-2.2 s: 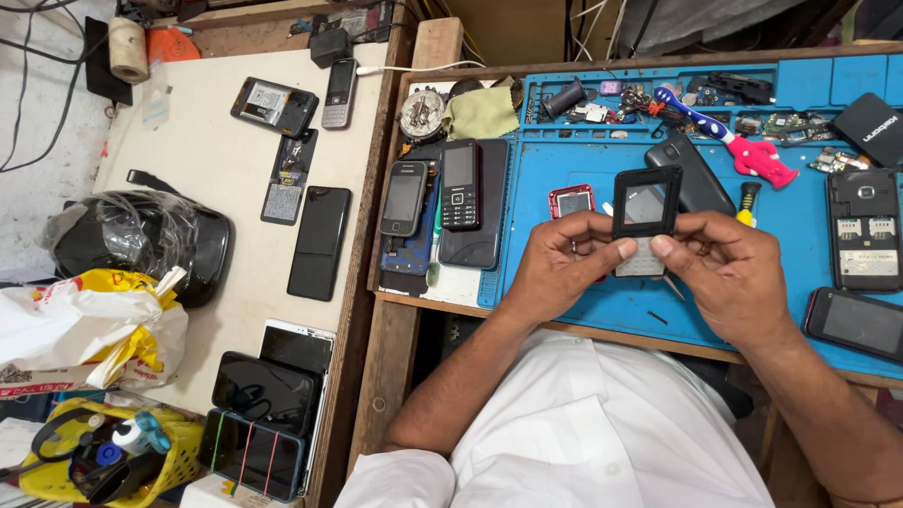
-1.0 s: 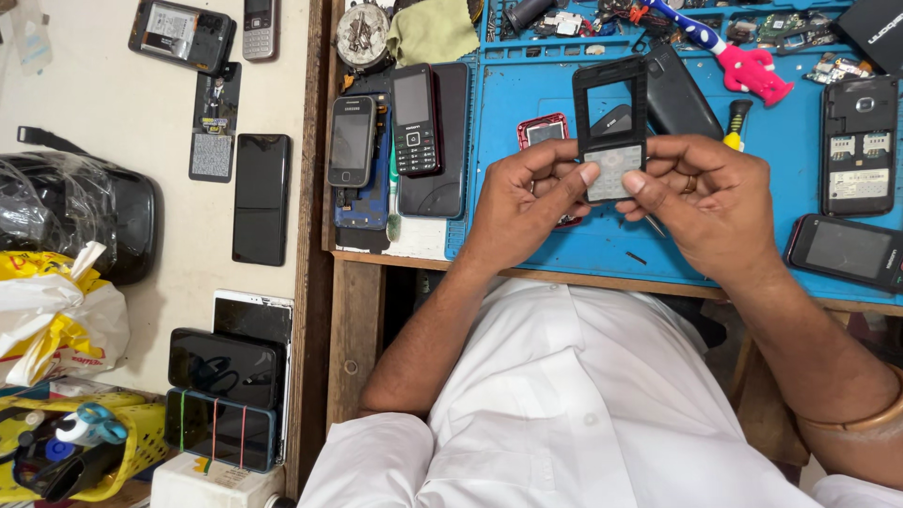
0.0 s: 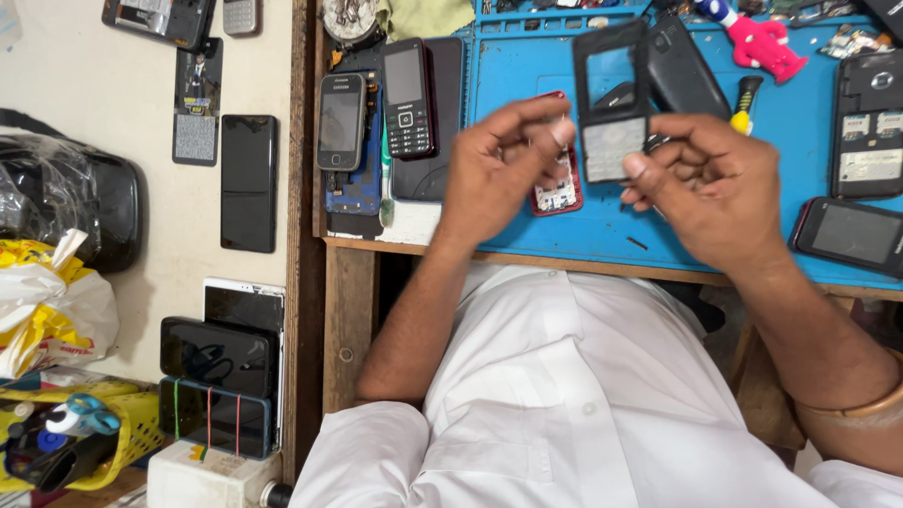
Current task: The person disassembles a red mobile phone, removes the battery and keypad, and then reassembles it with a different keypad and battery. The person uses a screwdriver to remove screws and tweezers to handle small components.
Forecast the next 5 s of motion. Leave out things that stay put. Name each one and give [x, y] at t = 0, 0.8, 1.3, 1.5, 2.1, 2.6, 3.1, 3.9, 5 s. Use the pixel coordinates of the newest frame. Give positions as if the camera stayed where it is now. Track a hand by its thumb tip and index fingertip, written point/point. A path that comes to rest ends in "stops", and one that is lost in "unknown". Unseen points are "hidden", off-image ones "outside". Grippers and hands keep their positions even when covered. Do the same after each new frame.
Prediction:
black phone front cover: [612, 103] [619, 101] [616, 104] [611, 120] [579, 142] [575, 153] [576, 160] [587, 157] [555, 156]
red phone body: [552, 158] [552, 158] [548, 166] [545, 161] [551, 165] [550, 167] [556, 167] [564, 162] [524, 152]
grey rubber keypad: [614, 150] [625, 147] [622, 148] [623, 153] [606, 162] [600, 177] [596, 191] [598, 196] hidden
left hand: [560, 136]/[563, 110] [542, 134]/[515, 86] [555, 150]/[519, 115] [548, 123]/[522, 100] [520, 105]/[553, 71] [530, 101]/[558, 79] [541, 119]/[566, 94] [551, 122]/[572, 99] [519, 109]/[560, 75]
right hand: [636, 162]/[640, 129] [651, 149]/[652, 125] [641, 152]/[652, 135] [635, 157]/[649, 142] [592, 189]/[598, 164] [575, 214]/[588, 177] [612, 182]/[620, 155] [619, 172]/[610, 143] [570, 207]/[588, 157]

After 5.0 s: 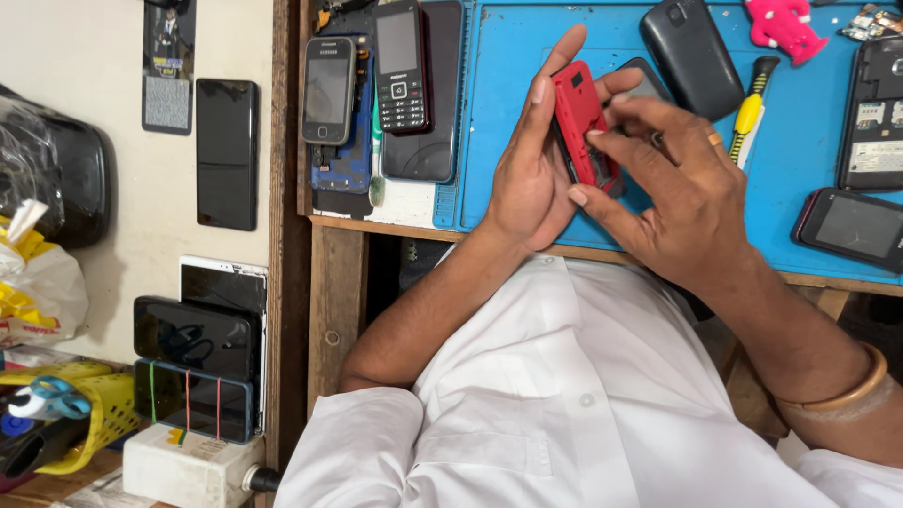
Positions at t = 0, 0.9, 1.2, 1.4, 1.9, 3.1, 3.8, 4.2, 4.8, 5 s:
black phone front cover: [567, 137] [548, 138] [541, 137] [540, 138] [580, 129] [633, 145] [627, 167] [618, 177] [673, 117] [671, 110]
red phone body: [586, 130] [567, 129] [561, 131] [557, 136] [597, 128] [640, 121] [629, 152] [619, 168] [663, 110] [659, 98]
grey rubber keypad: hidden hidden hidden hidden [586, 175] [627, 173] [626, 204] [618, 219] [636, 168] [622, 148]
left hand: [531, 83]/[575, 49] [516, 89]/[566, 49] [485, 97]/[556, 42] [460, 118]/[540, 43] [531, 92]/[547, 34] [610, 150]/[621, 99] [610, 146]/[616, 104] [606, 139]/[605, 112] [643, 204]/[641, 86] [630, 170]/[633, 89]
right hand: [580, 193]/[605, 140] [555, 186]/[574, 136] [553, 193]/[569, 140] [552, 198]/[566, 142] [615, 170]/[604, 120] [672, 143]/[675, 104] [664, 146]/[668, 112] [657, 141]/[644, 112] [738, 88]/[741, 45] [738, 99]/[752, 49]

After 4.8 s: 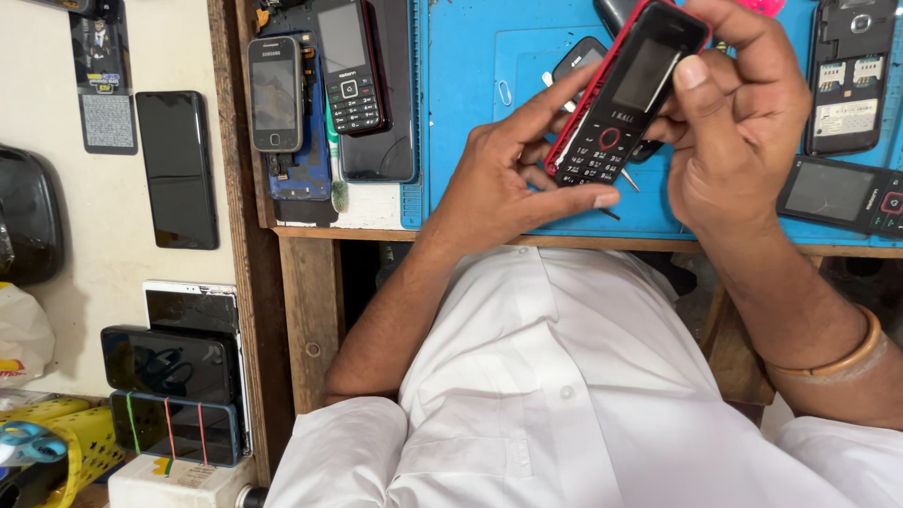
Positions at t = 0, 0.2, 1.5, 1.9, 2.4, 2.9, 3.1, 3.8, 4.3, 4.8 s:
black phone front cover: [626, 99] [624, 90] [639, 145] [629, 141] [621, 116] [608, 117] [613, 121] [643, 90] [625, 101] [616, 106]
red phone body: [615, 92] [611, 79] [633, 130] [619, 124] [615, 113] [602, 113] [604, 115] [620, 79] [579, 73] [580, 74]
grey rubber keypad: [594, 155] [579, 135] hidden [593, 178] [591, 168] [579, 168] [585, 172] [589, 155] [591, 145] [583, 150]
left hand: [604, 192]/[589, 68] [588, 158]/[582, 73] [601, 171]/[597, 118] [599, 143]/[595, 131] [583, 117]/[591, 131] [572, 116]/[584, 114] [585, 126]/[588, 116] [602, 121]/[605, 85] [537, 77]/[564, 81] [541, 82]/[562, 88]
right hand: [690, 63]/[691, 15] [693, 73]/[704, 17] [684, 133]/[676, 90] [683, 95]/[660, 65] [685, 77]/[650, 83] [663, 89]/[643, 58] [670, 86]/[648, 56] [661, 91]/[642, 26] [675, 82]/[650, 16] [658, 95]/[655, 17]

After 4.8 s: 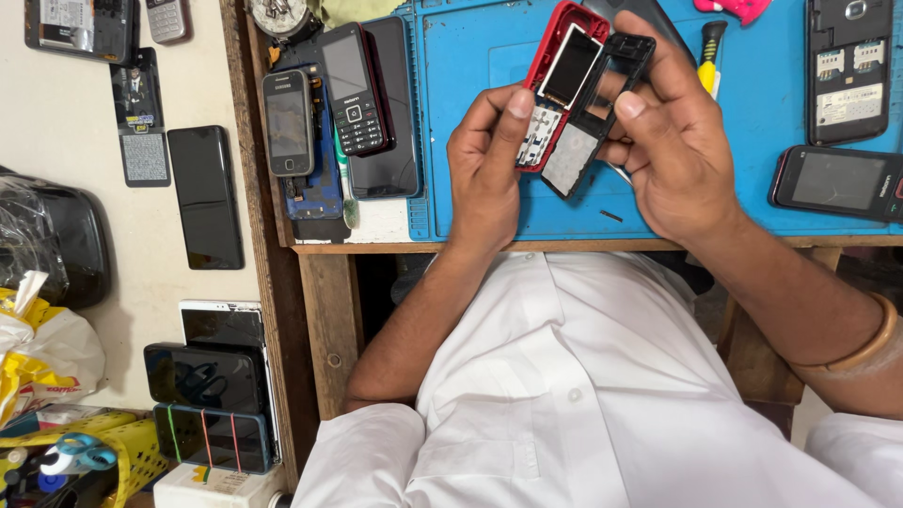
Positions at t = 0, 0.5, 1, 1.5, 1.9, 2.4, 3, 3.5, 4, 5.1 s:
black phone front cover: [597, 116] [634, 107] [639, 97] [637, 92] [632, 101] [668, 104] [635, 124] [604, 137] [585, 151] [640, 109]
red phone body: [557, 89] [594, 104] [588, 111] [598, 167] [580, 190] [548, 192] [513, 157] [498, 111] [470, 119] [543, 156]
grey rubber keypad: [569, 159] [579, 165] [590, 170] [586, 125] [581, 82] [657, 154] [630, 170] [606, 186] [579, 190] [616, 152]
left hand: [519, 100]/[543, 102] [601, 148]/[577, 125] [580, 139]/[559, 76] [582, 178]/[583, 166] [572, 193]/[576, 197] [545, 205]/[523, 201] [494, 141]/[503, 145] [489, 113]/[514, 80] [387, 100]/[518, 89] [490, 109]/[583, 131]
right hand: [633, 102]/[628, 28] [641, 103]/[636, 20] [629, 102]/[633, 24] [634, 133]/[628, 75] [633, 119]/[623, 80] [670, 68]/outside [625, 105]/[615, 85] [573, 168]/[581, 107] [529, 184]/[553, 124] [572, 148]/[604, 96]

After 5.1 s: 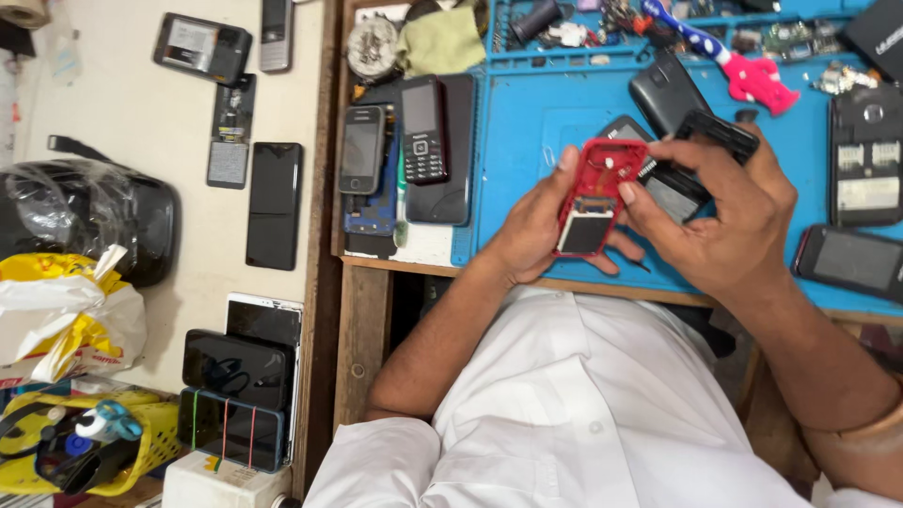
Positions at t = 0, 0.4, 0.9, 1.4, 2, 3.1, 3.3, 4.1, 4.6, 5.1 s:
black phone front cover: [694, 167] [694, 168] [696, 167] [656, 181] [644, 191] [674, 169] [687, 168] [679, 164] [674, 165] [666, 154]
red phone body: [601, 198] [603, 204] [575, 181] [570, 164] [581, 171] [602, 185] [616, 181] [627, 157] [641, 160] [609, 144]
grey rubber keypad: [669, 200] [675, 199] [673, 199] [643, 208] hidden [650, 195] [652, 198] [659, 210] [645, 218] [651, 196]
left hand: [560, 152]/[636, 183] [569, 156]/[646, 180] [535, 138]/[624, 144] [526, 129]/[603, 126] [540, 131]/[617, 137] [572, 142]/[623, 154] [593, 161]/[630, 150] [609, 166]/[619, 124] [644, 202]/[620, 120] [585, 163]/[594, 109]
right hand: [630, 192]/[664, 152] [634, 193]/[659, 159] [637, 186]/[660, 159] [584, 230]/[623, 167] [590, 222]/[603, 183] [611, 206]/[645, 155] [628, 191]/[648, 152] [669, 152]/[711, 92] [667, 179]/[707, 84] [678, 153]/[695, 116]

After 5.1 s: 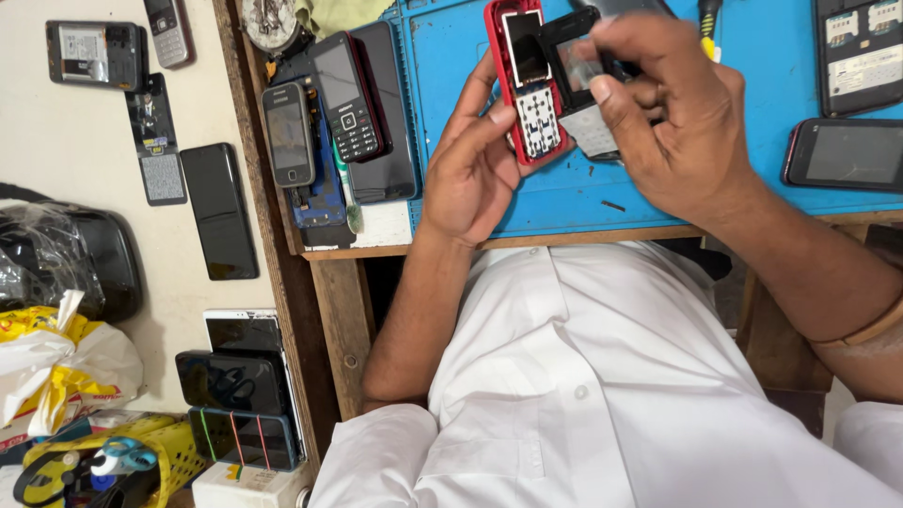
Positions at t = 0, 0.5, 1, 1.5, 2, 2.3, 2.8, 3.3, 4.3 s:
black phone front cover: [583, 85] [540, 152] [537, 162] stops
red phone body: [528, 82] [436, 86] [436, 97] [431, 94] [426, 98] [409, 83] [418, 99] [421, 82] [441, 98]
grey rubber keypad: [591, 130] [553, 202] stops
metal tweezers: hidden [563, 132] [563, 132] [563, 132] [563, 132] [554, 128] [560, 134] [673, 35] [610, 66]
black Samsung keypad phone: [573, 94] [573, 94] [578, 99] [577, 97] [582, 94] [587, 83] stops
left hand: [502, 112]/[506, 43] [406, 115]/[417, 54] [395, 105]/[427, 69] [375, 96]/[422, 62] [367, 100]/[421, 62] [352, 94]/[405, 36] [364, 109]/[415, 56] [380, 91]/[416, 39] [409, 92]/[442, 68]
right hand: [597, 80]/[604, 33] [546, 162]/[552, 135] [569, 155]/[576, 112] [574, 154]/[606, 127] [618, 117]/[617, 110] [581, 160]/[601, 135] [587, 160]/[607, 134] [681, 48]/[681, 20] [622, 86]/[625, 24]

